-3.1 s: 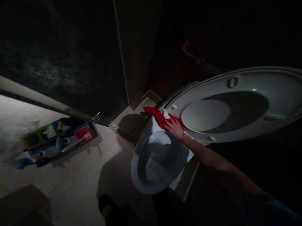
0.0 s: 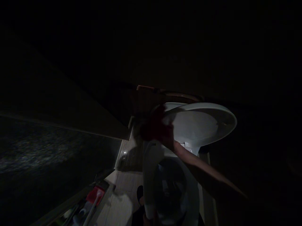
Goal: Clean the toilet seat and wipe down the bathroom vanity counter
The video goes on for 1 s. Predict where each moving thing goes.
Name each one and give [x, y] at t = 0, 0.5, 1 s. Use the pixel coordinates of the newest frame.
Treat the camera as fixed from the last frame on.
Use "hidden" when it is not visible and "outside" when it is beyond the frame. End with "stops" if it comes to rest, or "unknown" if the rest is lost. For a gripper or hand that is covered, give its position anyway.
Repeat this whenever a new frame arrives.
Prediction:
red cleaning cloth: hidden [183, 145] [176, 149]

